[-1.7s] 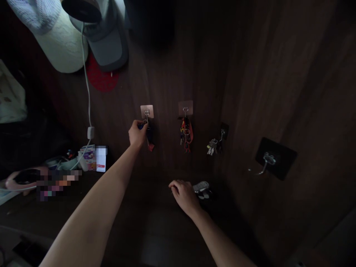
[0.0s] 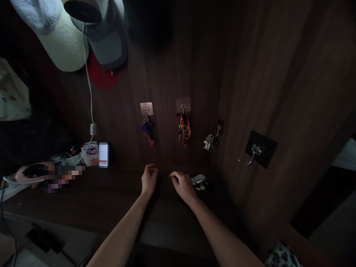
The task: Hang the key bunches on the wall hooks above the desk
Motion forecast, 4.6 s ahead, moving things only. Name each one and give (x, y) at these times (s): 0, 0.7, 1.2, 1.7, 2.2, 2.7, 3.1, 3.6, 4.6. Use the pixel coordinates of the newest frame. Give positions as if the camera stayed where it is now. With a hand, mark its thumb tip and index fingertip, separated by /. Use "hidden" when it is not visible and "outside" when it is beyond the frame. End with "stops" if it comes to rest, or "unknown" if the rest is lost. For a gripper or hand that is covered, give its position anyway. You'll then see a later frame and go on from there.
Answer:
key bunch with dark navy fobs: hidden hidden (172, 205) (172, 205) (173, 204) (170, 198) (175, 195) (175, 195) (181, 194)
key bunch with silver-grey fob: (198, 179) (198, 179) (193, 182) (176, 186) stops
left hand: (156, 169)/(154, 165) (181, 198)/(187, 187) (172, 185)/(172, 189) (164, 179)/(163, 193) (171, 188)/(171, 196) (167, 182)/(171, 185) (169, 185)/(174, 179) (174, 192)/(176, 181) (176, 187)/(176, 182)
right hand: (173, 178)/(168, 178) (199, 167)/(197, 164) (205, 182)/(198, 174) (197, 182)/(190, 180) (178, 202)/(175, 195) (181, 191)/(177, 190) (183, 185)/(179, 181) (176, 186)/(175, 184) (179, 188)/(178, 184)

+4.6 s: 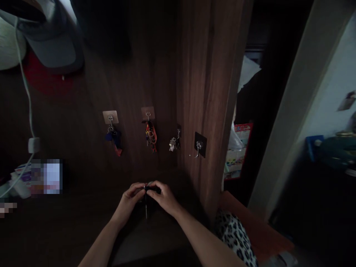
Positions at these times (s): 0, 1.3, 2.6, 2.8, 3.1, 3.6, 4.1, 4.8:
key bunch with dark navy fobs: (147, 196) (178, 174) (194, 169) stops
key bunch with black fobs: hidden (158, 195) (158, 195) (158, 195) (158, 195) (158, 195) (148, 195) (156, 188)
key bunch with silver-grey fob: (145, 191) (145, 191) (145, 191) (145, 191) (144, 190) (140, 189) (131, 188) (128, 192)
left hand: (145, 191)/(146, 187) (138, 189)/(141, 184) (139, 190)/(143, 188) (138, 190)/(143, 188) (146, 198)/(146, 188) (136, 187)/(138, 185) (125, 187)/(127, 184) (127, 190)/(132, 183)
right hand: (148, 192)/(147, 188) (177, 167)/(179, 166) (187, 179)/(178, 175) (175, 179)/(170, 177) (160, 175)/(159, 173) (160, 183)/(156, 183) (150, 199)/(143, 191) (154, 181)/(154, 182)

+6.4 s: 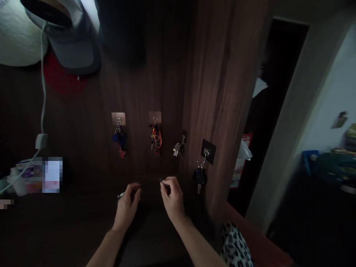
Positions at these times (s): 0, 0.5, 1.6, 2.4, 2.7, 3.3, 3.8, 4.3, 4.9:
key bunch with black fobs: (164, 185) (183, 180) (191, 178) (191, 177) (195, 180) stops
key bunch with silver-grey fob: (121, 196) (121, 196) (121, 196) (121, 196) (121, 196) (136, 196) (130, 195) (130, 195) (138, 196)
left hand: (139, 191)/(139, 187) (142, 192)/(142, 190) (142, 192)/(142, 192) (142, 191)/(142, 192) (142, 191)/(142, 191) (135, 188)/(135, 188) (118, 192)/(123, 187) (119, 198)/(121, 191) (136, 191)/(135, 182)
right hand: (164, 184)/(162, 185) (179, 176)/(180, 175) (196, 174)/(193, 165) (184, 182)/(187, 169) (176, 184)/(179, 171) (157, 186)/(151, 180) (150, 192)/(143, 191) (147, 194)/(140, 190) (144, 189)/(142, 183)

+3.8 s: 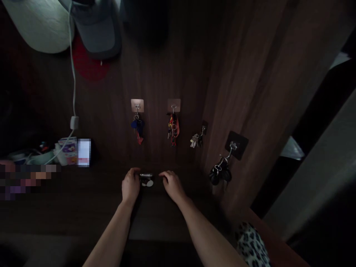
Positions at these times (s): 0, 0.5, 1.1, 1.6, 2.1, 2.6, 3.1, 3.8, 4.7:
key bunch with silver-grey fob: (146, 179) (146, 179) (154, 181) (150, 177) (146, 175) (143, 176) (150, 176) (210, 167) (212, 175)
left hand: (135, 175)/(140, 171) (137, 180)/(138, 174) (152, 176)/(151, 168) (149, 170)/(149, 172) (140, 166)/(142, 162) (137, 167)/(138, 163) (149, 166)/(148, 161) (213, 157)/(212, 155) (220, 169)/(218, 158)
right hand: (165, 179)/(158, 178) (162, 180)/(155, 176) (159, 175)/(157, 170) (158, 178)/(156, 172) (165, 175)/(161, 172) (185, 182)/(180, 181) (195, 194)/(188, 187) (204, 220)/(195, 205) (210, 223)/(197, 214)

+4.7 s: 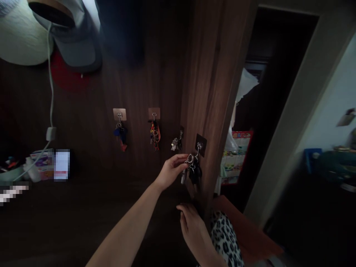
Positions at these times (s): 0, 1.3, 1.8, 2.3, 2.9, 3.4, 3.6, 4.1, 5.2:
key bunch with blue fob and red tag: (121, 135) (121, 135) (121, 135) (121, 135) (121, 135) (121, 135) (121, 135) (121, 135) (118, 128)
left hand: (189, 166)/(189, 157) (121, 199)/(125, 200) (107, 188)/(108, 166) (111, 185)/(108, 166) (120, 175)/(122, 170) (127, 186)/(130, 188) (128, 184)/(130, 186) (128, 183)/(130, 185) (125, 130)/(122, 131)
right hand: (186, 215)/(176, 209) (143, 220)/(136, 218) (152, 177)/(155, 156) (155, 177)/(158, 156) (146, 173)/(145, 178) (145, 183)/(145, 185) stops

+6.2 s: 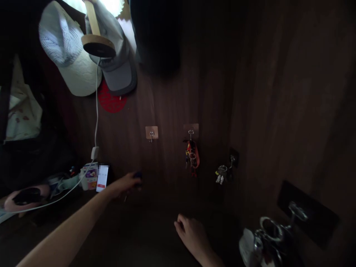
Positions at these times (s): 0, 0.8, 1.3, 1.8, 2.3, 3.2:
key bunch with blue fob and red tag: (134, 182) (146, 216) (146, 216) (146, 216) (146, 216) hidden
key bunch with orange cord: (192, 156) (194, 152) (187, 156) (180, 129) (179, 122) (162, 209)
left hand: (144, 172)/(144, 172) (201, 159)/(192, 156) (194, 145)/(190, 148) (188, 120)/(187, 127) (185, 115)/(186, 119) (162, 198)/(163, 194)
right hand: (179, 221)/(178, 228) (181, 225)/(179, 229) (179, 223)/(178, 228) (179, 223)/(178, 228) (179, 223)/(179, 228) (184, 213)/(184, 222)

